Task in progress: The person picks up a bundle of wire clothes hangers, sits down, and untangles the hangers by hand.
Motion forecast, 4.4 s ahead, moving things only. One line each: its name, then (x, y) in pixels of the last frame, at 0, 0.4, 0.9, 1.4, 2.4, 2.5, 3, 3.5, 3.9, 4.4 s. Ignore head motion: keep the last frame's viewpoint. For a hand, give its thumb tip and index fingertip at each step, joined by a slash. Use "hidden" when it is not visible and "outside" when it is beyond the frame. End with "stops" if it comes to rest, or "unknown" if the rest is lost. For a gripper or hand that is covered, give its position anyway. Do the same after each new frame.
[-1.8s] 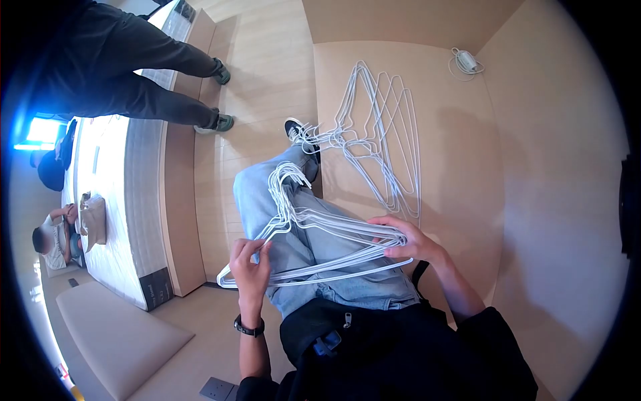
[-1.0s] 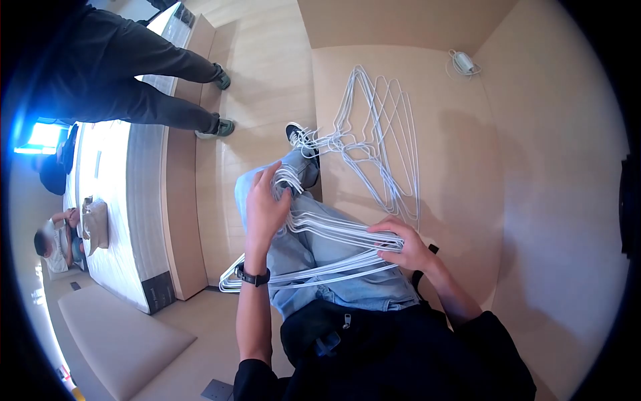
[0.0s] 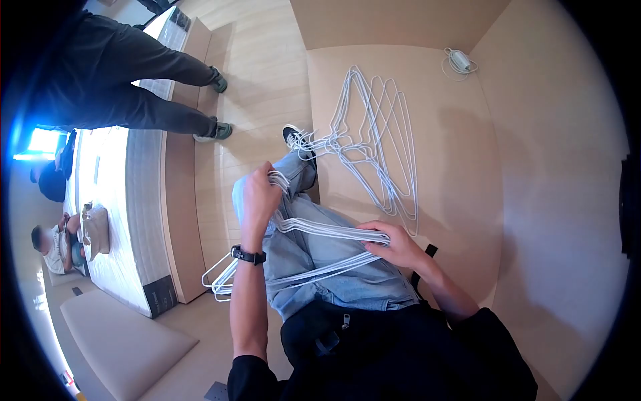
left hand: (271, 182)/(273, 173) (267, 192)/(277, 171) (242, 266)/(226, 244) (229, 283)/(227, 274) (230, 279)/(228, 284) (236, 277)/(235, 286) (240, 275)/(240, 287) stops
right hand: (368, 247)/(359, 228) (369, 245)/(359, 227) (371, 241)/(360, 230) (369, 243)/(358, 230) (366, 246)/(359, 229) (366, 246)/(359, 229) (392, 195)/(394, 186) (397, 191)/(399, 186) (397, 197)/(400, 193) (398, 192)/(399, 188)

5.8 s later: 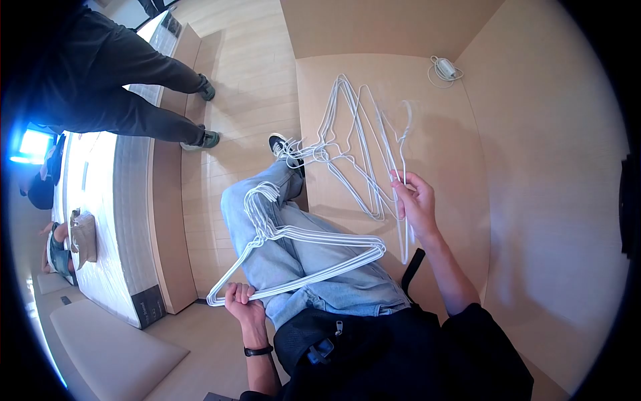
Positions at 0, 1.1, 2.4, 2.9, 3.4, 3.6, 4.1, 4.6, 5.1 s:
white wire hanger: (405, 180) (385, 269) (306, 250) (307, 250) (309, 252) (311, 252) (315, 251) (366, 240) (330, 246)
white wire hanger: (391, 174) (363, 252) (295, 251) (300, 250) (300, 251) (302, 250) stops
right hand: (396, 183)/(393, 170) (345, 300)/(333, 300) (286, 276)/(281, 267) (338, 229)/(335, 219) (345, 229)/(342, 228) (347, 232)/(346, 232) (351, 235)/(350, 233) (407, 216)/(402, 215) (407, 257)/(399, 259)

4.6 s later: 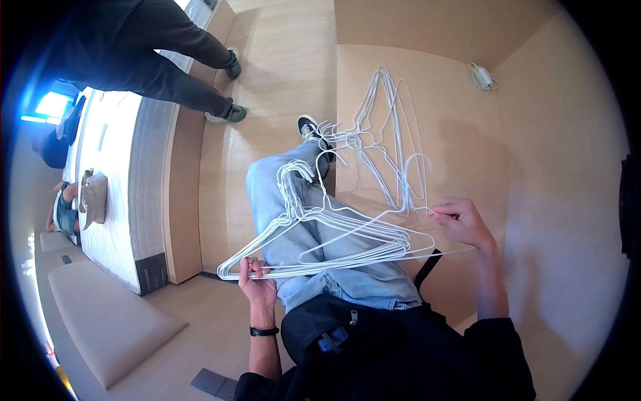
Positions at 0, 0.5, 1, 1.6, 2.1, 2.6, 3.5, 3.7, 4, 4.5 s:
white wire hanger: (396, 235) (370, 235) (342, 230) (327, 234) (325, 234) (310, 236) hidden hidden hidden hidden
white wire hanger: (329, 234) (328, 232) (326, 229) (323, 232) (321, 233) (307, 235) hidden hidden hidden hidden
left hand: (242, 258)/(248, 263) (242, 258)/(248, 261) (240, 258)/(248, 258) (229, 261)/(247, 258) (231, 263)/(246, 264) (229, 264)/(247, 264) (215, 277)/(236, 265) (228, 264)/(241, 275) (232, 262)/(241, 276) (242, 258)/(251, 275)
right hand: (436, 217)/(430, 215) (436, 256)/(427, 258) (374, 214)/(367, 211) (358, 217)/(352, 208) (356, 219)/(349, 209) (338, 226)/(332, 218) (334, 227)/(324, 211) (326, 225)/(324, 208) (304, 219)/(314, 213) (298, 213)/(311, 210)

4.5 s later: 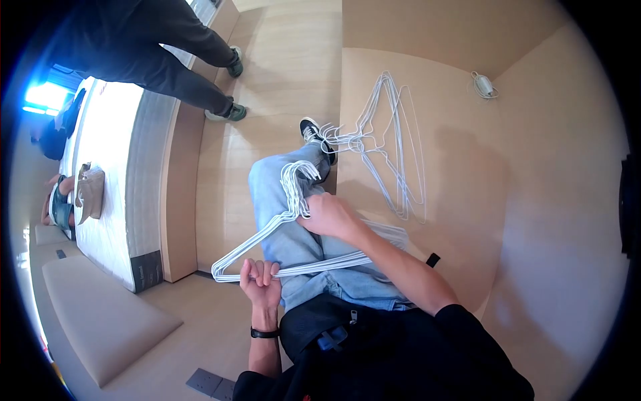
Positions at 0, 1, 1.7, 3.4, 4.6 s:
small bunch of white wire hangers: (397, 148) (397, 148) (399, 148) (419, 133) (329, 239)
right hand: (300, 215)/(313, 212) (337, 203)/(338, 192) (400, 173)/(402, 170) (436, 153)/(438, 153) (283, 218)/(278, 214)

